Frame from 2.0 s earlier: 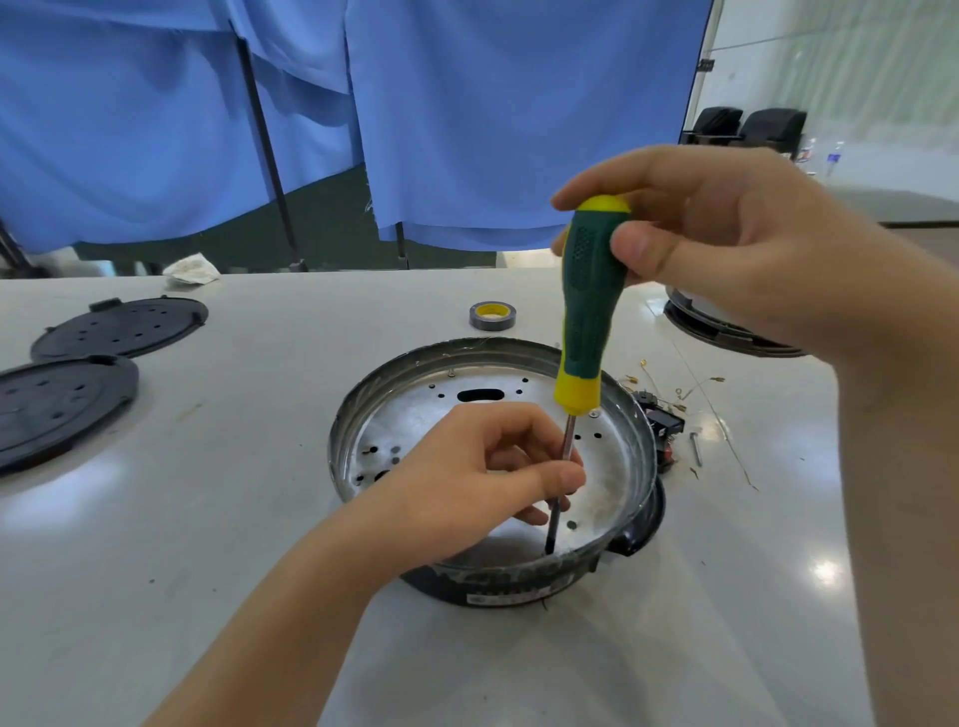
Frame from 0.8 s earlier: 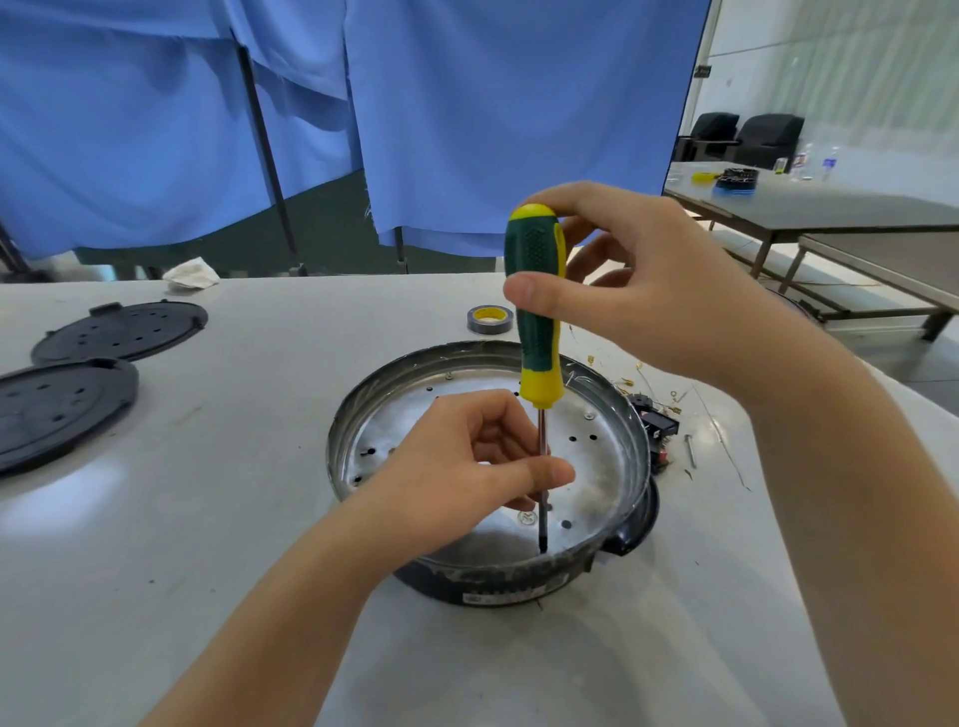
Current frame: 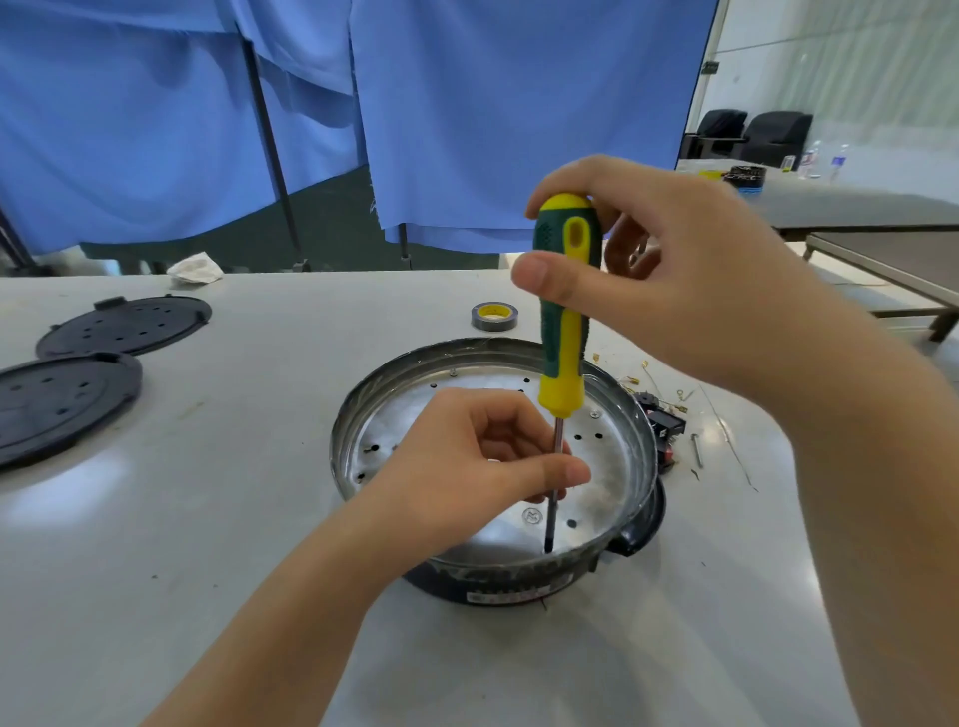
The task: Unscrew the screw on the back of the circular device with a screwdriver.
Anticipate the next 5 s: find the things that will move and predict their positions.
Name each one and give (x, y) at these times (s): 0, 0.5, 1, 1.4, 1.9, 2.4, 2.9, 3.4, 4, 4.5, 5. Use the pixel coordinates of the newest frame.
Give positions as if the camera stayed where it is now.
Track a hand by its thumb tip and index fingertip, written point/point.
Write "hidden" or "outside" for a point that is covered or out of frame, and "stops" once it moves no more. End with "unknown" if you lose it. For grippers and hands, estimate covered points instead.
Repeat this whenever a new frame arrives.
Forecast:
green and yellow screwdriver: (562, 363) (574, 359) (548, 357) (552, 362) (576, 362) (573, 360) (563, 357) (571, 360) (579, 357) (569, 330) (449, 290)
left hand: (593, 480)/(575, 463) (565, 466)/(593, 450) (579, 458)/(576, 446) (585, 490)/(547, 466) (571, 477)/(589, 466) (577, 479)/(593, 468) (577, 462)/(583, 449) (577, 459)/(586, 456) (577, 474)/(589, 459) (552, 447)/(573, 440) (482, 384)/(498, 376)
right hand: (514, 255)/(523, 223) (641, 280)/(565, 228) (519, 265)/(508, 207) (537, 262)/(514, 242) (598, 289)/(530, 204) (578, 279)/(533, 183) (553, 270)/(525, 209) (547, 258)/(526, 200) (552, 233)/(534, 200) (587, 238)/(560, 140) (513, 504)/(532, 491)

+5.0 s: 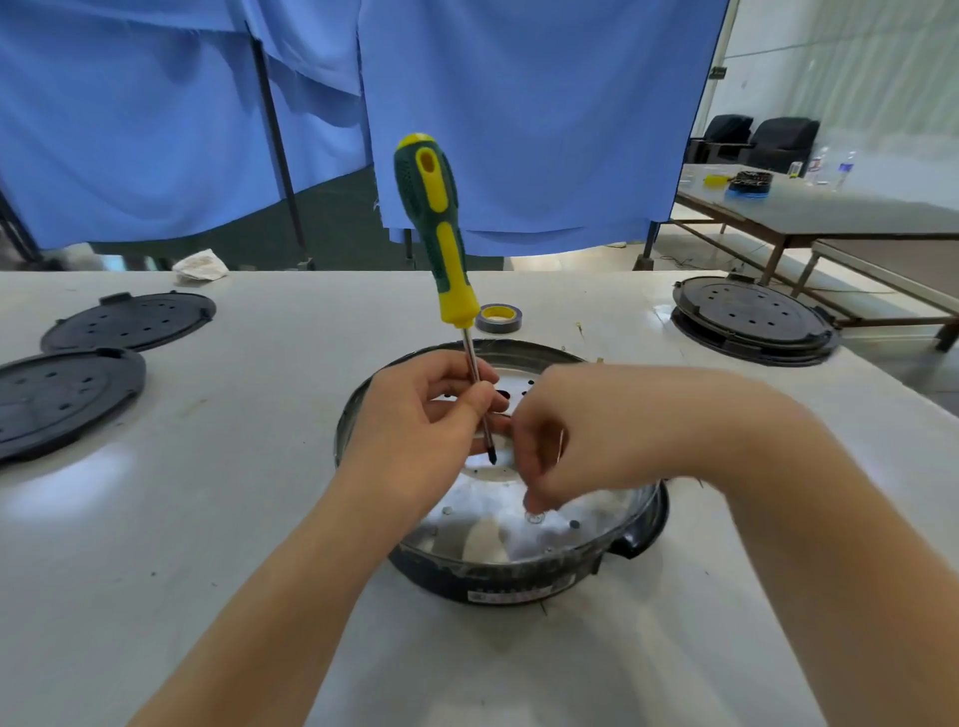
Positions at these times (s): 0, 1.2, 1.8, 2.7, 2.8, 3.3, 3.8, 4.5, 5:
green and yellow screwdriver: (454, 291) (466, 317) (473, 320) (490, 326) (500, 328) (565, 313) (637, 282) (630, 299) (625, 306)
round black device with metal plate: (499, 469) (499, 469) (499, 469) (499, 469) (499, 469) (499, 469) (486, 477) (480, 481) (479, 482)
long silver screw: hidden hidden (676, 416) (710, 477) stops
long silver screw: (608, 417) (608, 417) (608, 417) (608, 417) (608, 417) (608, 417) (608, 417) (608, 417) (614, 445)
left hand: (486, 386)/(502, 379) (485, 402)/(504, 396) (492, 409)/(508, 403) (504, 417)/(520, 410) (512, 424)/(527, 417) (586, 446)/(568, 445) (564, 618)/(571, 468) (525, 626)/(566, 485) (525, 627)/(564, 485)
right hand: (515, 508)/(535, 496) (553, 521)/(538, 483) (683, 404)/(681, 373) (671, 395)/(673, 380) (617, 332)/(622, 322) (564, 227)/(556, 212) (622, 201)/(647, 163) (616, 217)/(639, 184) (599, 231)/(632, 190)

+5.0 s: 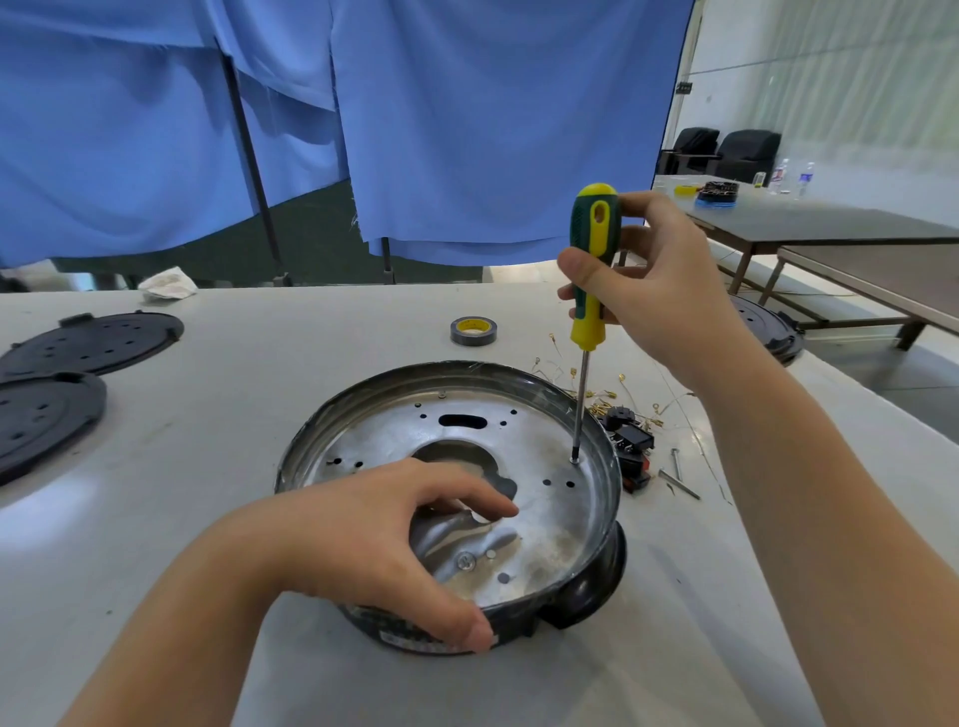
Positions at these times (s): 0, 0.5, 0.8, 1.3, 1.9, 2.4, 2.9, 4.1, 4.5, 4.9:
long silver screw: (574, 462) (576, 461) (582, 459) (585, 458) (594, 458) stops
left hand: (492, 651)/(532, 501) (491, 647)/(531, 504) (515, 603)/(543, 477) (580, 401)/(593, 389) (584, 391)/(596, 394) (599, 398)/(579, 397) (596, 404)/(593, 395) (611, 407)/(575, 401) (590, 399)/(605, 387) (601, 397)/(600, 381)
right hand: (560, 247)/(591, 206) (568, 256)/(612, 225) (535, 264)/(586, 229) (565, 274)/(552, 228) (576, 249)/(584, 197) (601, 236)/(569, 189) (589, 242)/(575, 194) (549, 250)/(574, 198) (587, 252)/(584, 170) (563, 244)/(586, 198)

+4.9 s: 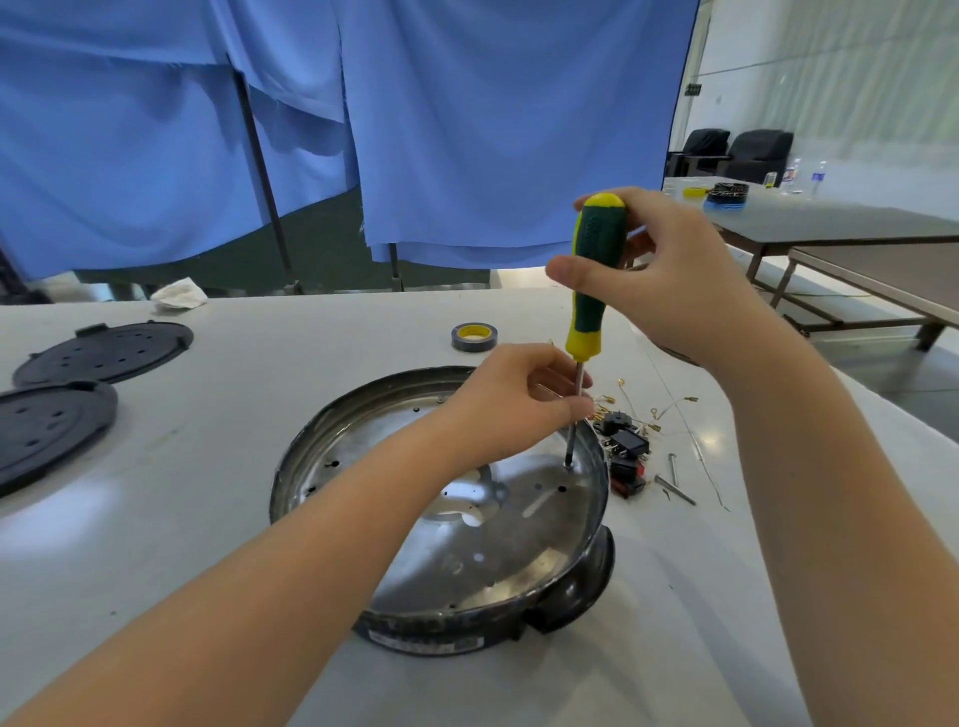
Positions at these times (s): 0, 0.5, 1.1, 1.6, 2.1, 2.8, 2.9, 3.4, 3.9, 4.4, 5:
green and yellow screwdriver: (584, 331) (575, 331) (586, 329) (578, 328) (564, 328) (583, 327) (583, 328) (579, 326) (575, 323) (501, 270) (422, 356)
left hand: (591, 403)/(590, 386) (604, 409)/(578, 401) (601, 400)/(582, 391) (601, 398)/(579, 392) (602, 406)/(567, 400) (584, 412)/(591, 414) (595, 414)/(581, 415) (584, 400)/(589, 400) (570, 391)/(589, 394) (504, 342)/(520, 344) (434, 422)/(450, 421)
right hand: (548, 253)/(573, 206) (535, 270)/(564, 238) (544, 275)/(572, 243) (544, 287)/(564, 250) (544, 304)/(558, 253) (537, 300)/(555, 257) (533, 306)/(557, 273) (540, 312)/(551, 258) (555, 307)/(556, 230) (543, 383)/(541, 360) (563, 467)/(550, 454)

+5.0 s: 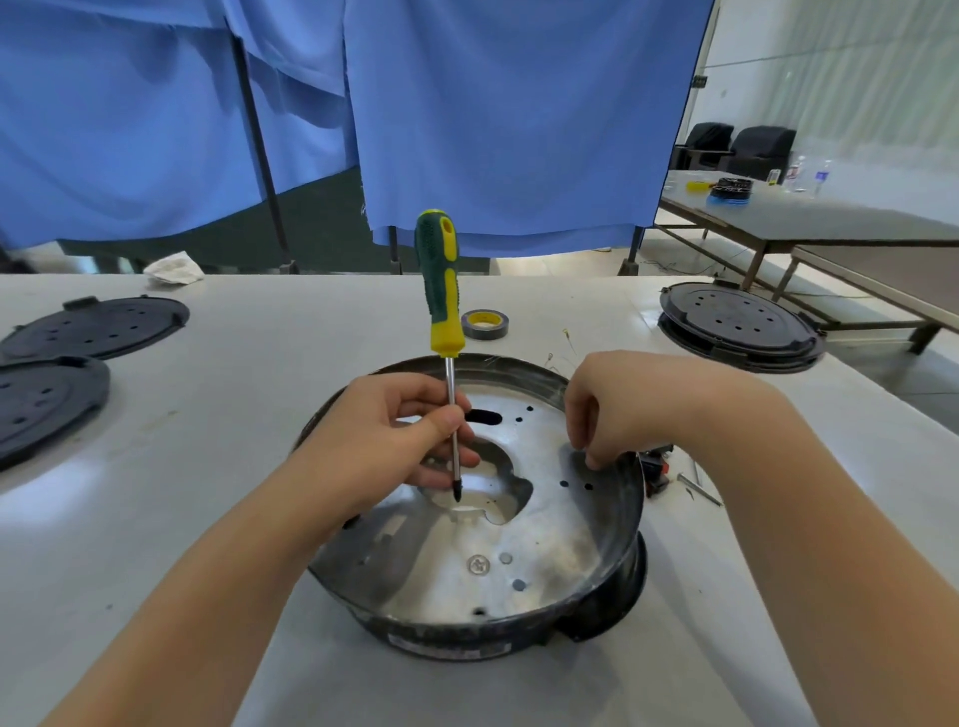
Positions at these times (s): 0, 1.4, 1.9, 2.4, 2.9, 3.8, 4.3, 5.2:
green and yellow screwdriver: (447, 342) (451, 371) (419, 377) (419, 376) (419, 375) (419, 376) (436, 373) (458, 361)
long silver screw: hidden hidden hidden hidden hidden (591, 465) (673, 396) (691, 476)
left hand: (457, 413)/(474, 412) (415, 424)/(442, 429) (394, 422)/(407, 436) (395, 420)/(409, 442) (396, 414)/(407, 437) (394, 421)/(409, 441) (396, 413)/(419, 424) (416, 396)/(438, 418)
right hand: (589, 463)/(575, 450) (577, 455)/(574, 442) (585, 453)/(576, 444) (591, 459)/(583, 457) (587, 458)/(583, 452) (591, 443)/(583, 447) (682, 376)/(676, 363) (619, 325)/(627, 341)

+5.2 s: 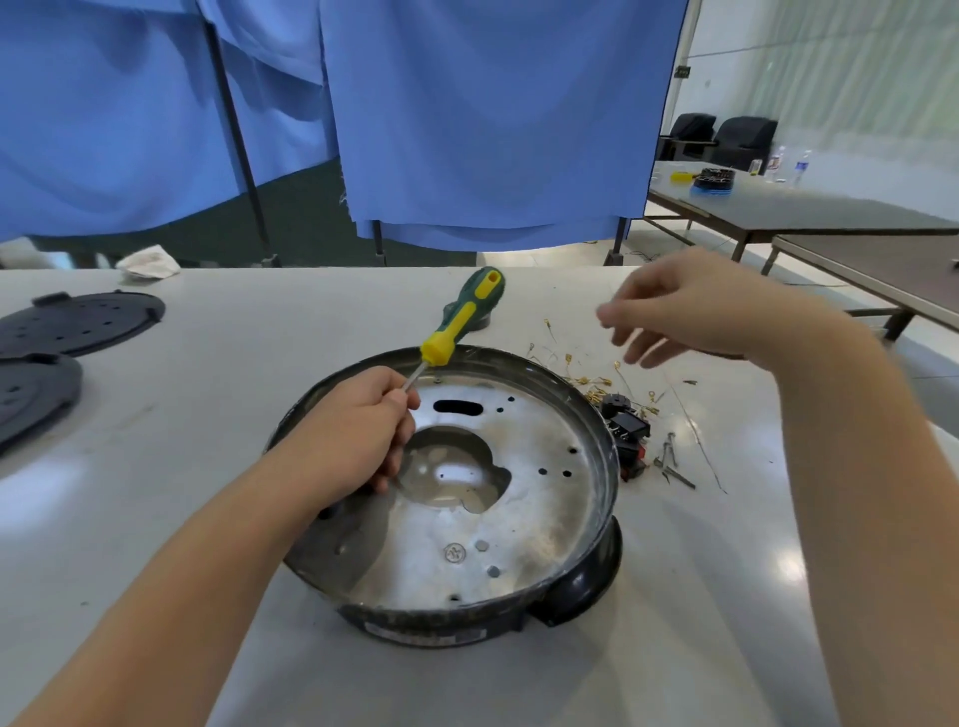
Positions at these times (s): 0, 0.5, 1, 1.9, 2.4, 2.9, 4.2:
green and yellow screwdriver: (436, 351) (478, 341) (521, 305) (526, 294) (525, 290) (523, 293) (493, 291)
round black device with metal plate: (444, 489) (450, 490) (457, 500) (477, 566) (477, 568) (477, 569) (483, 563)
left hand: (395, 386)/(417, 409) (459, 402)/(479, 412) (346, 386)/(404, 374) (434, 397)/(486, 369) (465, 442)/(494, 374) stops
right hand: (594, 313)/(603, 328) (471, 296)/(462, 314) (514, 265)/(529, 272) (510, 261)/(534, 260) (512, 254)/(534, 255) (509, 260)/(534, 257) (454, 275)/(505, 259)

